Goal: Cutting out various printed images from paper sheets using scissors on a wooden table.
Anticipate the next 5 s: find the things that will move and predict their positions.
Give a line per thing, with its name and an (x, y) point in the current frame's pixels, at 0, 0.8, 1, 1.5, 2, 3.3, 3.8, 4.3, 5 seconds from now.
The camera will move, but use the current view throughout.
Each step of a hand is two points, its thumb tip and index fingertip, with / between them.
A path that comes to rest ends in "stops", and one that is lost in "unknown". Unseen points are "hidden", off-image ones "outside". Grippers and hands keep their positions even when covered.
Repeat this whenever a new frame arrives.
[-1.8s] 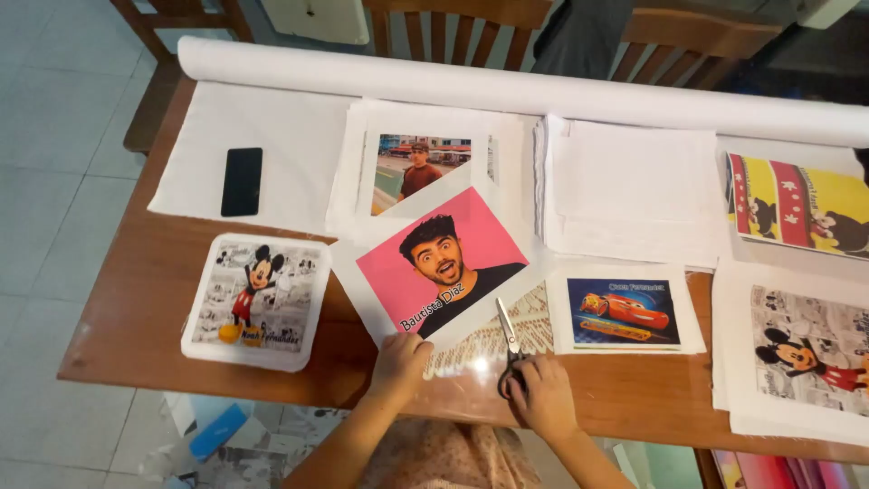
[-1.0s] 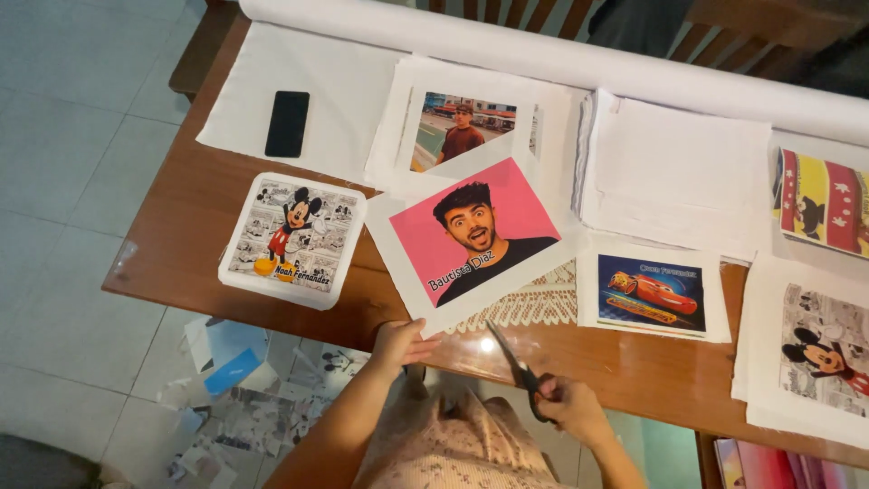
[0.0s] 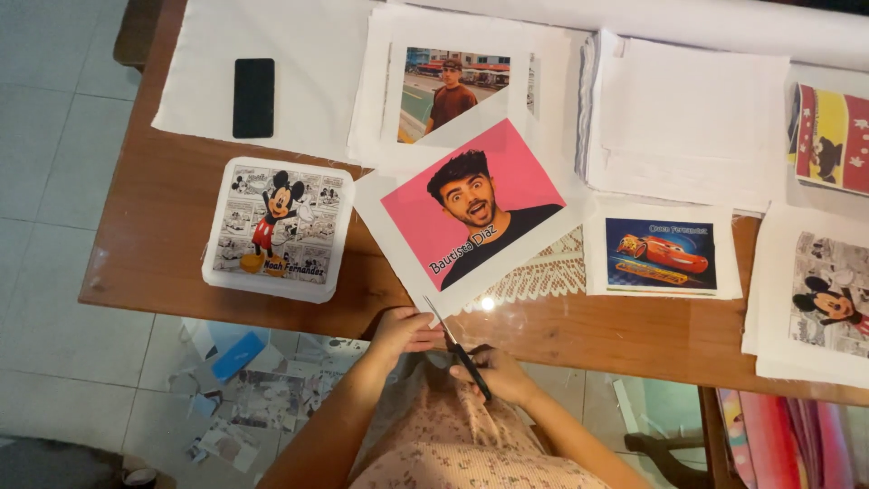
black-handled scissors: (458, 350) (457, 349) (458, 351) (454, 346) (452, 344) (449, 350) (441, 348) (436, 345) (421, 339)
pink portrait print sheet: (472, 204) (472, 203) (472, 204) (473, 206) (474, 210) (475, 229) (474, 236) (474, 239) (471, 242)
left hand: (434, 315)/(438, 316) (436, 315)/(430, 313) (436, 316)/(431, 315) (438, 321)/(436, 321) (440, 328)/(439, 330) (449, 356)/(449, 355) (454, 365)/(456, 363) (450, 367)/(454, 367) (460, 372)/(459, 369)
right hand: (447, 369)/(471, 389) (446, 376)/(465, 384) (447, 375)/(467, 386) (442, 369)/(466, 379) (439, 367)/(462, 376) (441, 378)/(462, 382) (436, 376)/(461, 380) (441, 368)/(454, 373) (426, 367)/(439, 374)

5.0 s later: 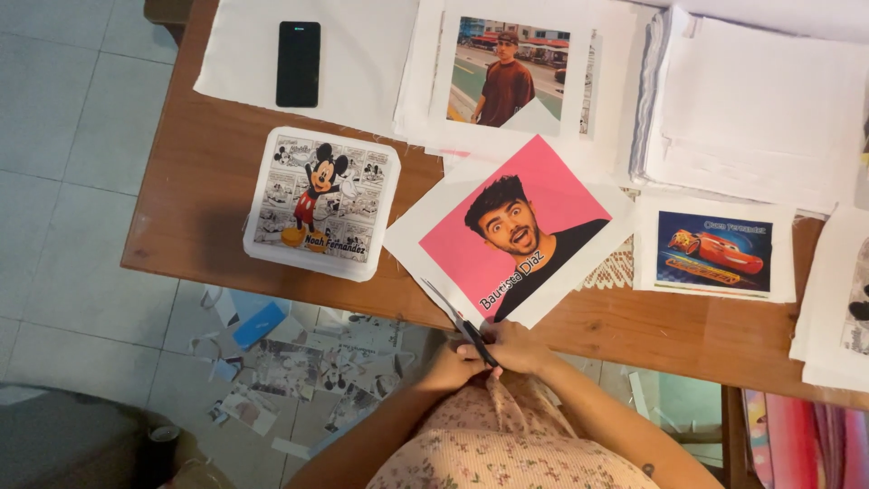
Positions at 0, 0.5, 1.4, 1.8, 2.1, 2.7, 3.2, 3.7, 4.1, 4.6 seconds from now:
black-handled scissors: (464, 326) (458, 322) (448, 313) (440, 307) (441, 305) (431, 299) (424, 290) (418, 282) (412, 275) (580, 226)
white offcut strip: hidden hidden (467, 346) (459, 340) (457, 336) (450, 330) (444, 326) (444, 328) (446, 333) hidden
left hand: (497, 361)/(494, 357) (498, 365)/(492, 362) (496, 373)/(488, 364) (498, 378)/(490, 379) (499, 381)/(490, 380) (498, 381)/(492, 380) (498, 381)/(491, 382) (502, 381)/(494, 374) (487, 385)/(471, 390) (354, 373)/(351, 357)
right hand: (469, 355)/(480, 363) (461, 345)/(474, 350) (449, 336)/(468, 342) (437, 333)/(461, 337) (443, 335)/(459, 339) (435, 327)/(448, 331) (431, 317)/(438, 321) (426, 308)/(435, 315) (407, 301)/(437, 308) (561, 241)/(575, 245)

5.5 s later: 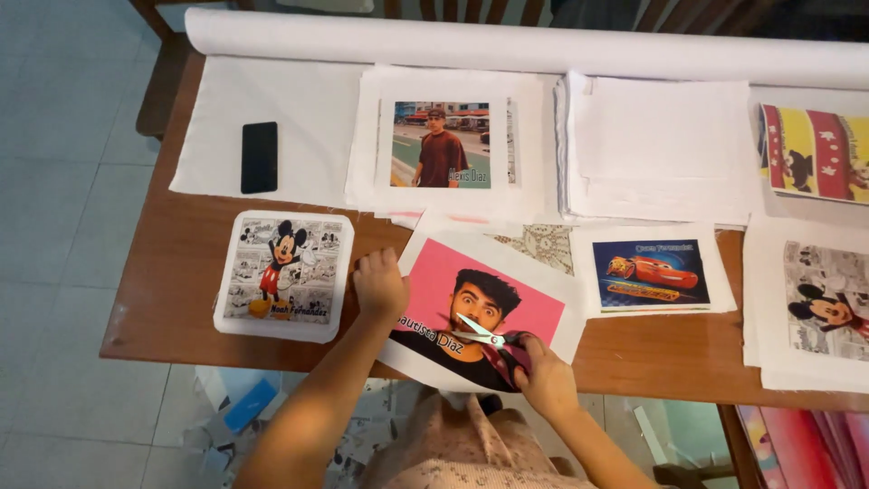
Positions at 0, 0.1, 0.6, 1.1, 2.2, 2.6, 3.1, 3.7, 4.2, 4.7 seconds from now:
black-handled scissors: (497, 341) (497, 339) (489, 344) (516, 328) (478, 408) (473, 408) stops
pink portrait print sheet: (475, 315) (476, 317) (462, 265) (453, 246) (458, 255) (458, 255) (458, 254) (458, 254) (459, 258) (461, 264)
left hand: (403, 277)/(391, 257) (399, 278)/(387, 267) (457, 197)/(494, 171) (463, 348)/(463, 310) (440, 368)/(440, 370) (442, 370)/(443, 377) (444, 376)/(446, 381) (444, 377)/(444, 384) (447, 382)/(444, 384) (453, 394)/(452, 394)
right hand: (520, 370)/(522, 342) (520, 369)/(522, 344) (478, 366)/(490, 353) (509, 350)/(524, 359) (476, 428)/(497, 443) (467, 428)/(495, 437) (467, 430)/(496, 442) (466, 434)/(494, 445) (462, 434)/(485, 440) (461, 436)/(483, 438)

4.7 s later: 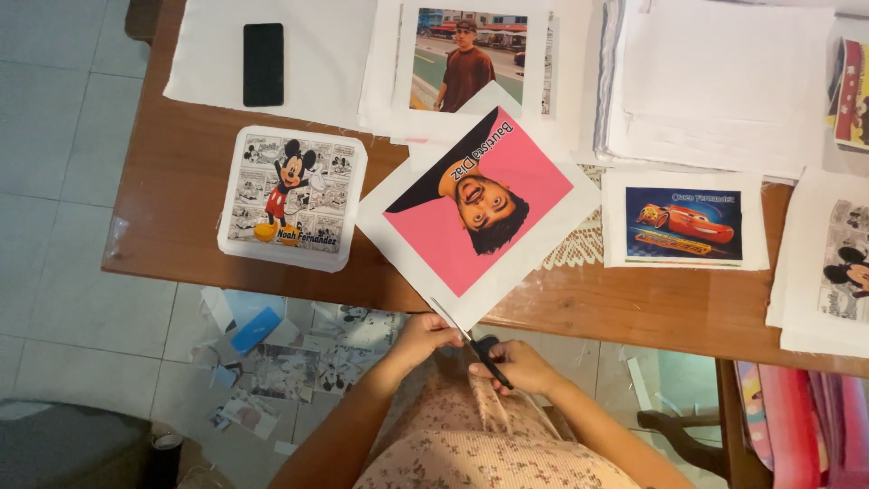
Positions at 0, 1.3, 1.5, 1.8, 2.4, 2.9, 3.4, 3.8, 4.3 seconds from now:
black-handled scissors: (475, 346) (465, 341) (464, 339) (459, 336) (452, 331) (446, 329) (441, 327) (437, 324) (428, 321)
pink portrait print sheet: (479, 201) (476, 214) (475, 214) (476, 216) (473, 221) (471, 224) (473, 227) (478, 231) (478, 233)
left hand: (460, 333)/(459, 334) (468, 350)/(468, 349) (470, 349)/(469, 349) (475, 355)/(474, 352) (472, 355)/(469, 361) (478, 359)/(473, 359) (486, 359)/(481, 355) (493, 363)/(482, 363) (488, 365)/(478, 357)
right hand: (466, 373)/(488, 377) (460, 367)/(482, 369) (460, 367)/(481, 369) (461, 364)/(478, 362) (455, 360)/(471, 357) (460, 354)/(467, 358) (449, 352)/(461, 354) (442, 348)/(457, 349) (426, 347)/(458, 352)

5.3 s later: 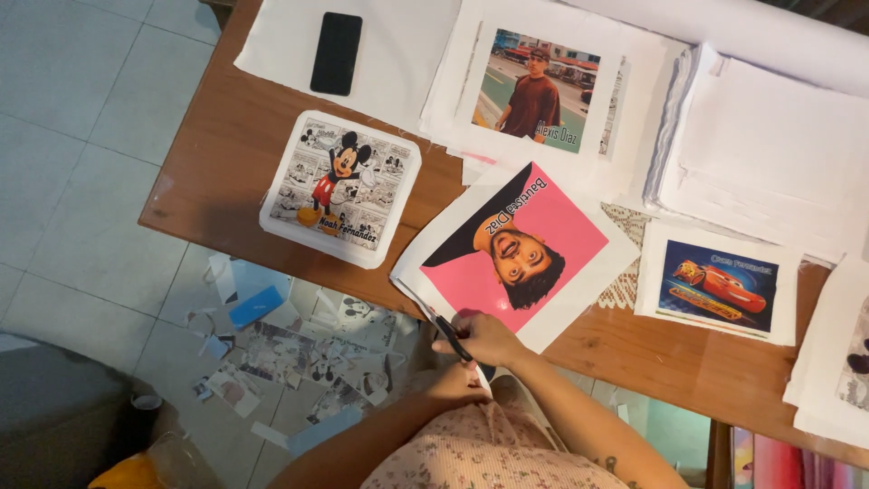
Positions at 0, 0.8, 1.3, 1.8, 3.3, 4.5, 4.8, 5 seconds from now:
black-handled scissors: (440, 322) (430, 312) (423, 305) (416, 300) (605, 190) (593, 291) (556, 382) (548, 413)
pink portrait print sheet: (513, 257) (511, 256) (511, 256) (510, 258) (515, 260) (543, 222) (548, 231) (552, 237)
thin white offcut strip: (471, 365) (462, 356) (455, 350) (450, 346) hidden hidden hidden hidden
left hand: (495, 394)/(477, 388) (493, 394)/(488, 400) (488, 398)/(487, 402) (488, 398)/(489, 401) (461, 220)/(456, 214) (466, 256)/(457, 253) (483, 324)/(479, 327) (491, 334)/(488, 339)
right hand: (431, 345)/(461, 353) (423, 332)/(451, 340) (419, 327)/(451, 333) (413, 323)/(441, 331) (611, 222)/(624, 216) (578, 312)/(602, 301) (545, 405)/(554, 421) (536, 432)/(555, 452)

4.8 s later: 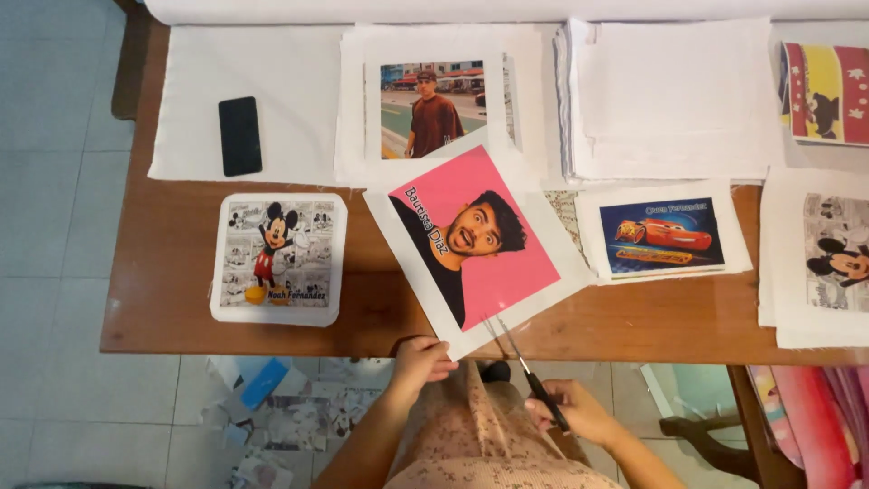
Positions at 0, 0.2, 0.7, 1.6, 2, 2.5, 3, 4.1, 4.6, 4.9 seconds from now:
black-handled scissors: (530, 378) (534, 409) (499, 406) (493, 404) (493, 402) (488, 399) (487, 395) (480, 385) (476, 380) (474, 377)
pink portrait print sheet: (474, 238) (476, 243) (481, 248) (482, 246) (481, 249) (479, 252) (480, 254) (480, 261) stops
left hand: (448, 342)/(449, 345) (457, 350)/(460, 354) (465, 359)/(467, 364) (465, 360)/(466, 366) (467, 364)/(468, 370) (468, 370)/(470, 377) (471, 373)/(472, 381) (474, 385)/(472, 391) (475, 385)/(473, 393) (481, 390)/(479, 389)
right hand: (524, 404)/(538, 416) (527, 432)/(551, 446) (491, 428)/(513, 444) (481, 422)/(510, 437) (478, 420)/(504, 439) (474, 419)/(500, 438) (474, 415)/(499, 428) (469, 407)/(492, 416) (466, 404)/(489, 412) (467, 405)/(485, 409)

